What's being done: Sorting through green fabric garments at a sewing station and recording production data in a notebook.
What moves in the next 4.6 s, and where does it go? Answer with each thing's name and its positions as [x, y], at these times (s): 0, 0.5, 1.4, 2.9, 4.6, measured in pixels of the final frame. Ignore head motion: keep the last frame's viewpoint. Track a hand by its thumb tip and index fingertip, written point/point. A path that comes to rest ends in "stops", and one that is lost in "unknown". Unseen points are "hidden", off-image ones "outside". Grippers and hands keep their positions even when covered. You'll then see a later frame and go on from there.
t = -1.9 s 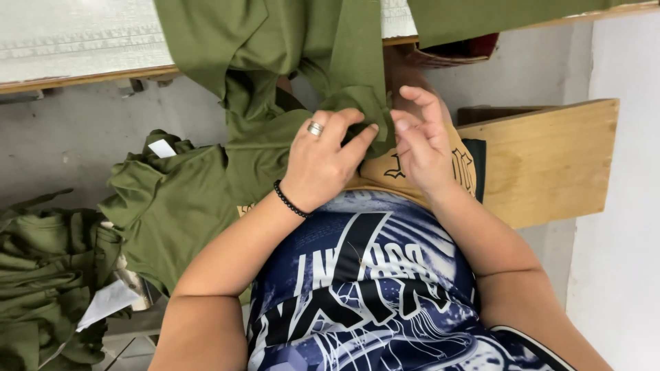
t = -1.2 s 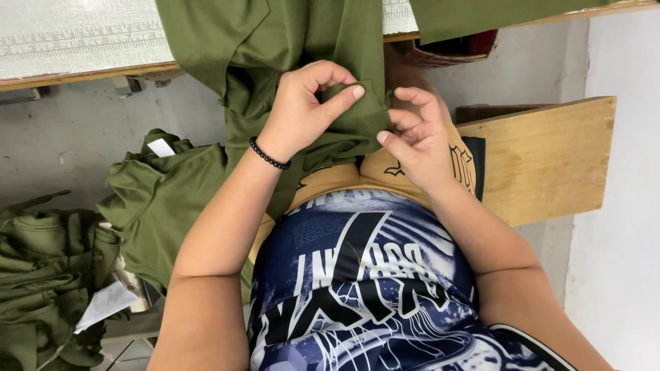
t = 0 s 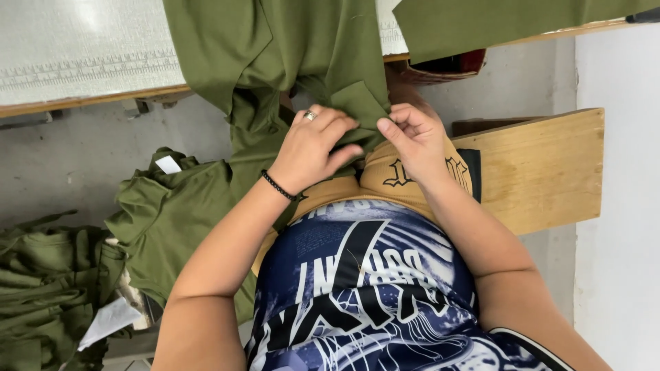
olive green garment: [287, 67] [288, 73] [269, 21] [288, 30] outside
left hand: [359, 146]/[354, 129] [315, 193]/[307, 182] [328, 117]/[333, 97] outside unknown
right hand: [382, 120]/[386, 123] [465, 81]/[465, 95] [338, 58]/[342, 55] [342, 15]/[360, 32] [342, 55]/[338, 16]

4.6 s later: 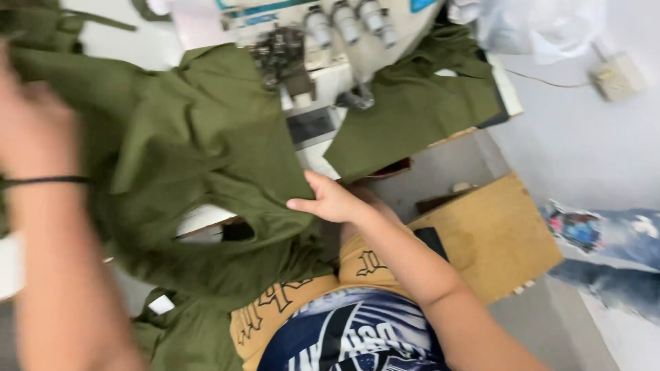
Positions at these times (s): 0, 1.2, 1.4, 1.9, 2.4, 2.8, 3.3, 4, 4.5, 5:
olive green garment: [196, 165] [210, 171] [212, 164] [208, 167] [198, 176] [217, 163] [234, 166] [206, 184] [217, 177] [219, 178]
cigarette pack: hidden hidden hidden hidden outside [565, 127] outside hidden hidden hidden
right hand: [290, 201]/[283, 178] [424, 12]/[422, 2] [424, 4]/outside [444, 5]/[441, 6] [469, 30]/[484, 3] [540, 164]/[558, 162] outside [386, 161]/[400, 142] [267, 190]/[255, 149] [270, 192]/[259, 152]

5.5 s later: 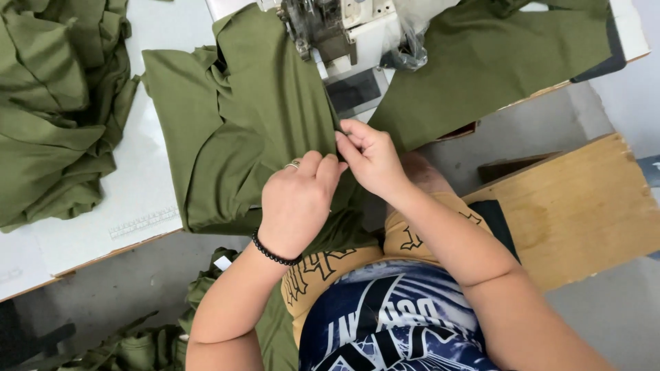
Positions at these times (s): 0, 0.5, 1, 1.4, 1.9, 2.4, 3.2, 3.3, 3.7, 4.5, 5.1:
olive green garment: [247, 139] [242, 128] [330, 178] [259, 135] stops
cigarette pack: hidden hidden hidden hidden outside outside [540, 336] [540, 329] [538, 325] outside outside
left hand: [341, 164]/[329, 165] [338, 122]/[324, 127] [364, 132]/[347, 131] [378, 112]/[341, 109] [371, 99]/[339, 107] [377, 101]/[347, 103] [385, 108]/[353, 106] [385, 108]/[353, 106] [385, 107]/[354, 107] [380, 106]/[353, 108] [381, 107]/[355, 112]
right hand: [342, 139]/[333, 139] [337, 144]/[331, 141] [426, 211]/[424, 200] outside outside outside [511, 296]/[507, 296] [510, 290]/[505, 288] [503, 287]/[512, 288] outside outside

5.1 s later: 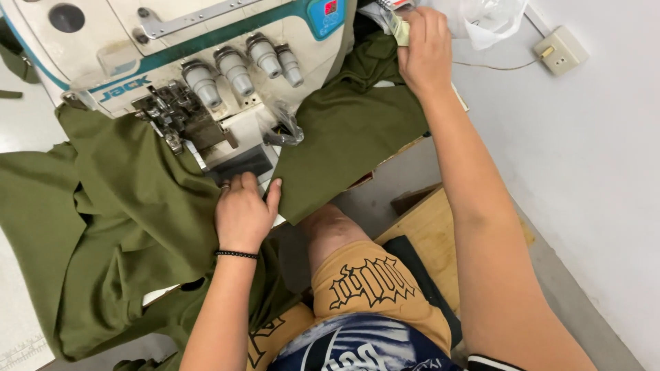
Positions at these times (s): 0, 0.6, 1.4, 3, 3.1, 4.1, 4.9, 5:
cigarette pack: [399, 28] [381, 21] [377, 19] [383, 79] stops
red spiral notebook: [385, 8] [385, 8] [385, 8] [378, 52] [390, 50] [434, 56] [306, 175] [313, 193]
right hand: [410, 44]/[408, 18] [403, 41]/[393, 16] [374, 34]/[380, 17] [382, 109]/[403, 54] [391, 69]/[409, 36] [445, 76]/[452, 55] [419, 114]/[404, 108] [424, 63]/[422, 49]

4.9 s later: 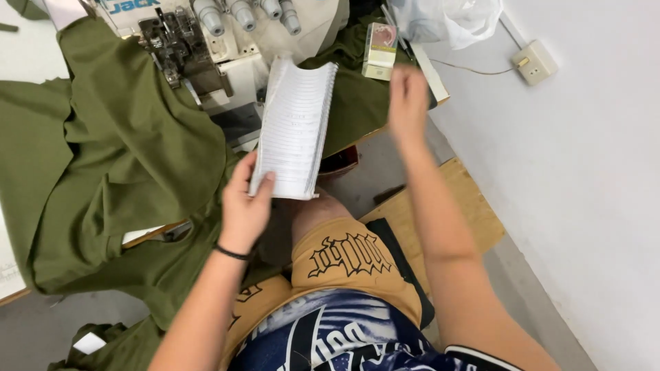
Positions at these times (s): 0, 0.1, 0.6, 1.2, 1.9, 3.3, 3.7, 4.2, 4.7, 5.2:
red spiral notebook: [294, 129] [298, 145] [296, 170] [318, 176] [297, 157] [289, 151] stops
ballpoint pen: hidden hidden [447, 48] [396, 111] [370, 111] [329, 91] stops
left hand: [271, 175]/[261, 151] [254, 163]/[254, 145] [284, 131]/[281, 130] [267, 174]/[285, 124] [276, 149]/[242, 118] [318, 161]/[300, 130] stops
right hand: [401, 79]/[389, 75] [411, 45]/[410, 31] [409, 99]/[410, 87] [354, 166]/[380, 143] [345, 98]/[345, 120] [297, 99]/[311, 107] [300, 99]/[313, 107] [304, 97]/[316, 105] stops

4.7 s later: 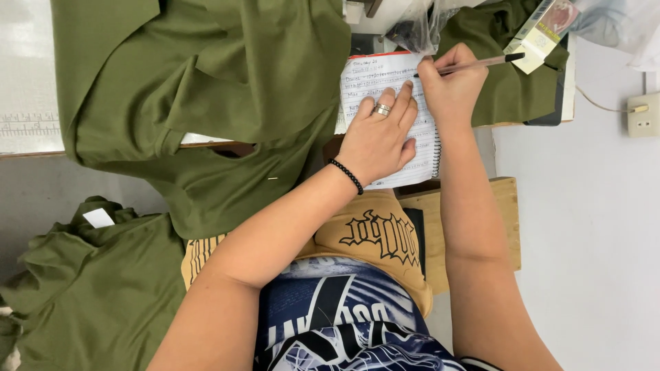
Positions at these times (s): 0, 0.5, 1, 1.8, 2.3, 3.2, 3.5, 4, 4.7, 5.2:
red spiral notebook: [392, 118] [391, 118] [392, 121] [393, 123] [400, 130] [464, 133] [487, 153] [385, 204] [388, 169] [433, 162]
ballpoint pen: [470, 65] [467, 68] [483, 74] [397, 190] [422, 192] [493, 216] [525, 243] [448, 296] hidden hidden
left hand: [412, 138]/[409, 99] [411, 139]/[408, 99] [411, 139]/[408, 101] [359, 161]/[369, 162] [379, 164]/[382, 146] [436, 190]/[436, 141] [399, 204]/[400, 160] [389, 215]/[410, 160] [371, 171]/[371, 144] [429, 133]/[436, 135]
right hand: [430, 61]/[438, 76] [429, 63]/[437, 79] [444, 52]/[452, 72] [358, 193]/[393, 160] [383, 192]/[423, 153] [473, 189]/[503, 176] [530, 189]/[515, 163] [426, 315]/[435, 283] [424, 177]/[393, 135] [389, 226]/[450, 170]

